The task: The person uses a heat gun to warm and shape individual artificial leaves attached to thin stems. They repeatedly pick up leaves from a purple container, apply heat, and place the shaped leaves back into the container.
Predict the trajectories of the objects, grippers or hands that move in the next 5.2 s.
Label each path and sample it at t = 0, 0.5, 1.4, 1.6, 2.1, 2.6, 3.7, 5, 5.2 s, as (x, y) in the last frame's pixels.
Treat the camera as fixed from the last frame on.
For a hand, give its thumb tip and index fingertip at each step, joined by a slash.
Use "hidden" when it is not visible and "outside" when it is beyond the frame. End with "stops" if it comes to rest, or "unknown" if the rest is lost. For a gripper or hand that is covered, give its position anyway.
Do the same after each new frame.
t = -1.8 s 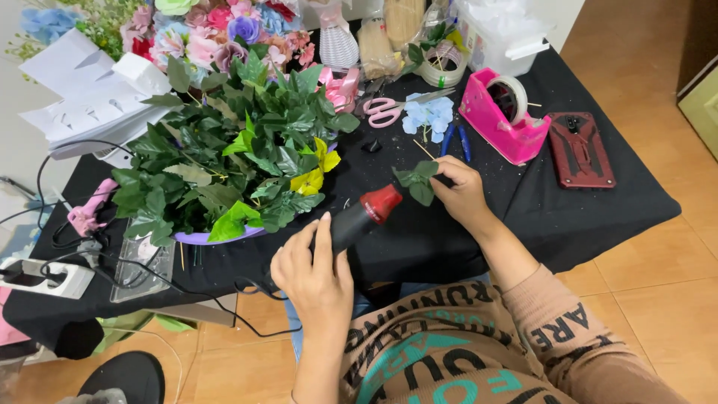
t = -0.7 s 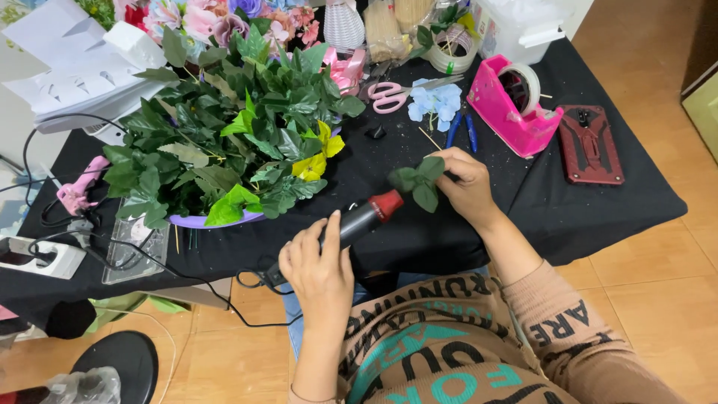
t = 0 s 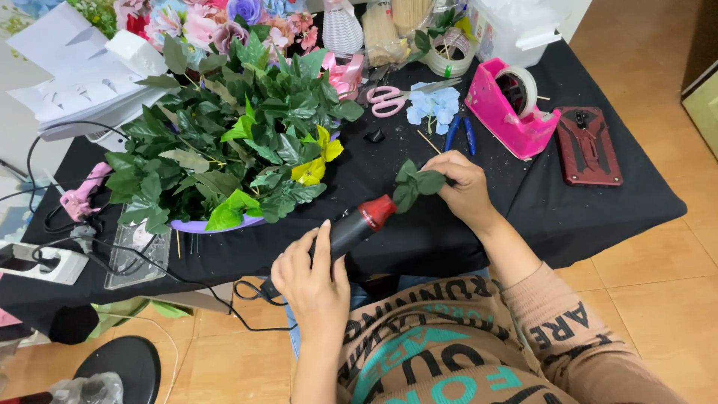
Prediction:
black heat gun with red nozzle: (343, 236) (345, 232) (333, 207) (360, 179) (364, 170) (383, 170) (408, 157) (374, 162) (366, 166)
dark green leaf sprig on a thin stem: (415, 184) (412, 204) (417, 211) (422, 213) (427, 220) hidden hidden (420, 211) (416, 209)
left hand: (334, 250)/(328, 224) (339, 246)/(329, 221) (359, 216)/(363, 202) (382, 224)/(375, 209) (386, 219)/(385, 201) (396, 212)/(384, 204) (406, 200)/(405, 198) (385, 197)/(404, 182) (380, 195)/(394, 184)
right hand: (423, 176)/(421, 177) (412, 189)/(412, 190) (416, 196)/(420, 198) (417, 196)/(421, 197) (417, 196)/(418, 196) (421, 190)/(421, 192) (425, 188)/(427, 178) (422, 189)/(419, 194) (423, 188)/(419, 192)

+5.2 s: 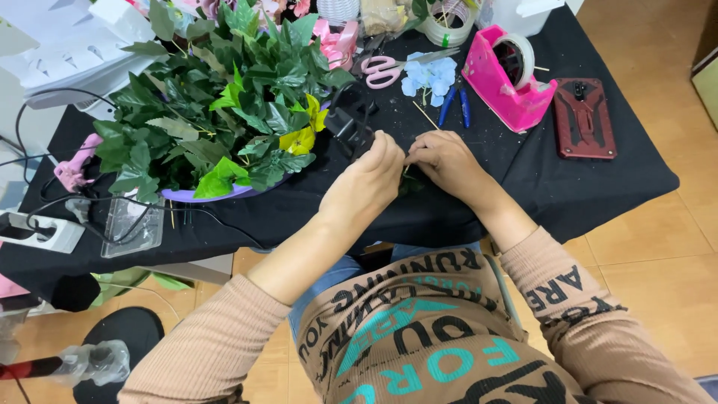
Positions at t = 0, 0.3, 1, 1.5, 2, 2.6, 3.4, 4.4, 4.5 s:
black heat gun with red nozzle: (353, 135) (310, 171) (320, 224) (314, 203) (309, 199) (331, 199) (335, 201) (326, 239) (326, 238)
dark green leaf sprig on a thin stem: (408, 183) (399, 177) (409, 179) (320, 114) (251, 163) (255, 158) stops
dark green leaf sprig on a thin stem: hidden hidden hidden hidden hidden hidden outside (394, 179) (392, 184)
left hand: (368, 164)/(381, 153) (350, 181)/(358, 166) (307, 229)/(318, 209) (304, 220)/(302, 186) (291, 213)/(300, 186) (317, 222)/(314, 187) (318, 222)/(317, 188) (316, 261)/(310, 224) (317, 258)/(313, 220)
right hand: (414, 160)/(409, 164) (419, 155)/(406, 157) (410, 174)/(400, 163) (304, 125)/(284, 105) (225, 155)/(210, 150) (290, 70)/(287, 58) (451, 14)/(435, 9) (407, 170)/(407, 174) (406, 171)/(408, 175)

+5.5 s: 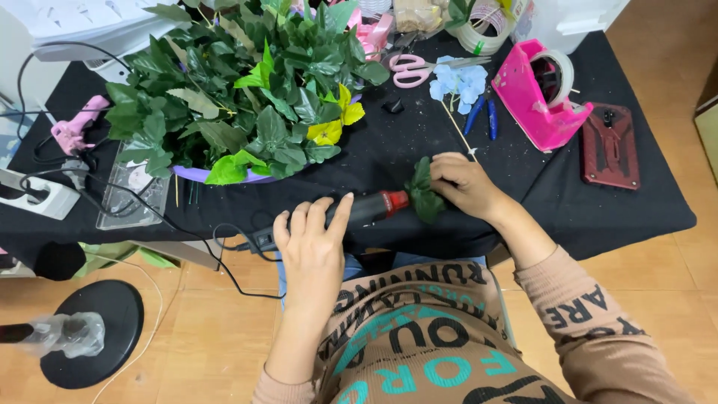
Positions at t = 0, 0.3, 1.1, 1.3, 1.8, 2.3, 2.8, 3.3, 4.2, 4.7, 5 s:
black heat gun with red nozzle: (350, 213) (344, 220) (345, 181) (331, 173) (358, 147) (394, 143) (385, 139) (344, 145) (349, 136) (350, 139) (331, 148)
dark green leaf sprig on a thin stem: (423, 190) (411, 205) (426, 198) (427, 196) (430, 193) (438, 195) (434, 194) (427, 194) (419, 182) stops
left hand: (330, 222)/(350, 200) (320, 226)/(340, 207) (371, 175)/(380, 171) (380, 177)/(381, 174) (392, 176)/(393, 164) (412, 186)/(410, 170) (402, 185)/(409, 172) (394, 168)/(393, 161) (396, 156)/(395, 153) (390, 162)/(392, 153) (385, 163)/(386, 158)
right hand: (428, 181)/(424, 186) (425, 180)/(421, 184) (431, 173)/(425, 176) (430, 173)/(425, 176) (433, 169)/(427, 172) stops

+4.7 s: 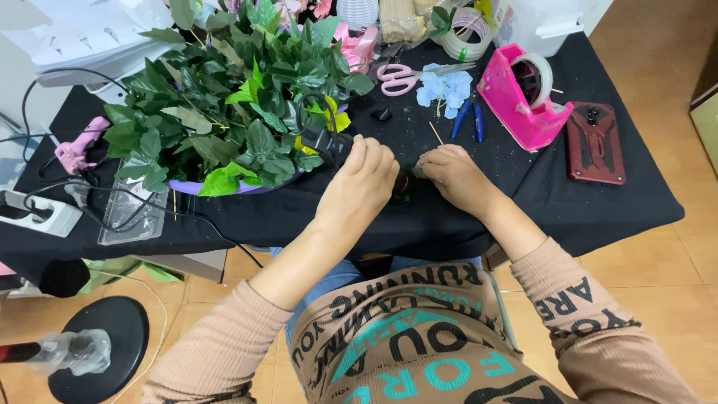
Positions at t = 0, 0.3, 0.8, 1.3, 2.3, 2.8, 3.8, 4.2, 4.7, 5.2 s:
black heat gun with red nozzle: (335, 148) (317, 158) (317, 209) (325, 204) (365, 145) (325, 189) (315, 184) (337, 193) (329, 204) (323, 213)
dark green leaf sprig on a thin stem: (408, 182) (409, 183) (407, 203) (406, 197) (410, 192) (412, 189) (408, 197) (411, 194) (403, 183) (395, 196)
left hand: (375, 169)/(377, 160) (370, 170)/(371, 165) (316, 211)/(332, 197) (341, 200)/(350, 192) (396, 186)/(405, 166) (349, 189)/(357, 179) (361, 191)/(357, 189) (359, 193)/(368, 183) (331, 204)/(345, 192) (320, 215)/(335, 199)
right hand: (421, 171)/(421, 174) (422, 172)/(419, 175) (413, 189)/(409, 194) (408, 182)/(406, 170) (415, 175)/(413, 174) (415, 171)/(410, 173) (410, 177)/(407, 178) (411, 175)/(408, 177) (413, 171)/(414, 173) (406, 173)/(406, 178)

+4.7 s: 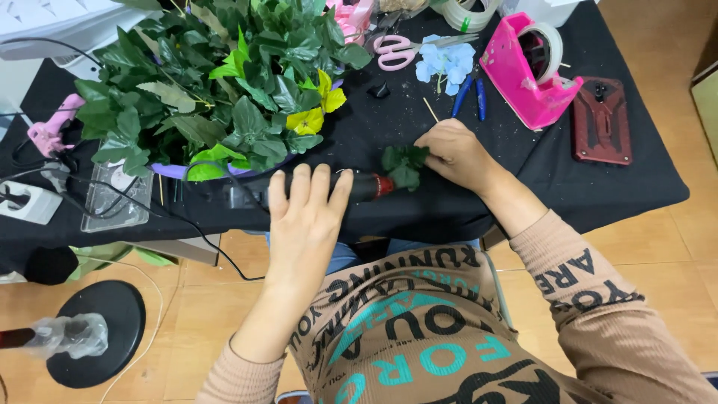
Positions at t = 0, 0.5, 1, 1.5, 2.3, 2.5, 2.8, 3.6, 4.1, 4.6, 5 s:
black heat gun with red nozzle: (328, 189) (321, 198) (322, 167) (324, 175) (376, 118) (374, 116) (378, 116) (329, 136) (345, 132) (336, 181) (345, 188)
dark green leaf sprig on a thin stem: (404, 165) (395, 179) (400, 170) (398, 162) hidden hidden hidden (403, 167) (410, 172) (405, 166) (406, 154)
left hand: (330, 189)/(344, 176) (317, 200)/(333, 183) (353, 163)/(363, 155) (354, 170)/(361, 160) (394, 163)/(389, 154) (392, 167)/(394, 152) (386, 155)/(395, 150) (375, 156)/(379, 139) (378, 158)/(386, 142) (351, 187)/(366, 173) (322, 201)/(339, 176)

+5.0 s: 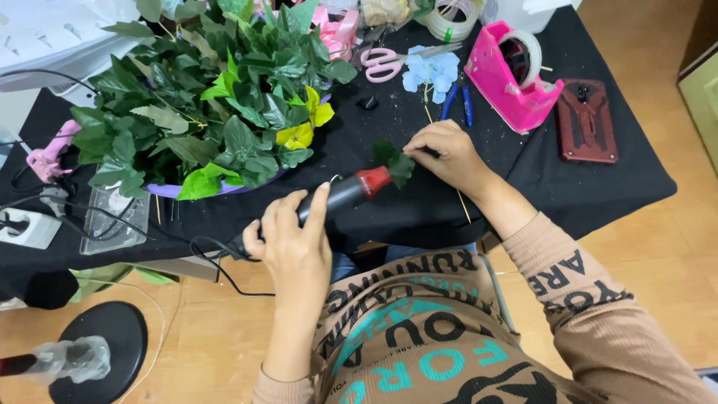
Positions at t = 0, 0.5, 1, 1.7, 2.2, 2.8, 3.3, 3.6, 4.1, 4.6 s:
black heat gun with red nozzle: (334, 199) (339, 191) (346, 202) (322, 203) (325, 199) (319, 191) (315, 194) (309, 195) (325, 184) (333, 186)
dark green leaf sprig on a thin stem: (394, 163) (402, 166) (398, 156) (400, 158) (404, 163) (400, 163) (407, 165) (392, 76) outside outside
left hand: (312, 212)/(327, 187) (319, 206)/(333, 179) (322, 215)/(335, 189) (307, 221)/(309, 192) (313, 219)/(316, 187) (310, 214)/(311, 181) (304, 216)/(306, 184) (288, 210)/(299, 182) (299, 202)/(314, 168) (316, 183)/(305, 165)
right hand: (406, 151)/(406, 152) (408, 159)/(404, 160) (407, 158)/(403, 161) (408, 152)/(408, 158) (410, 153)/(410, 159) (420, 118)/(409, 114) (397, 156)/(383, 144) (389, 70)/(363, 42) outside outside

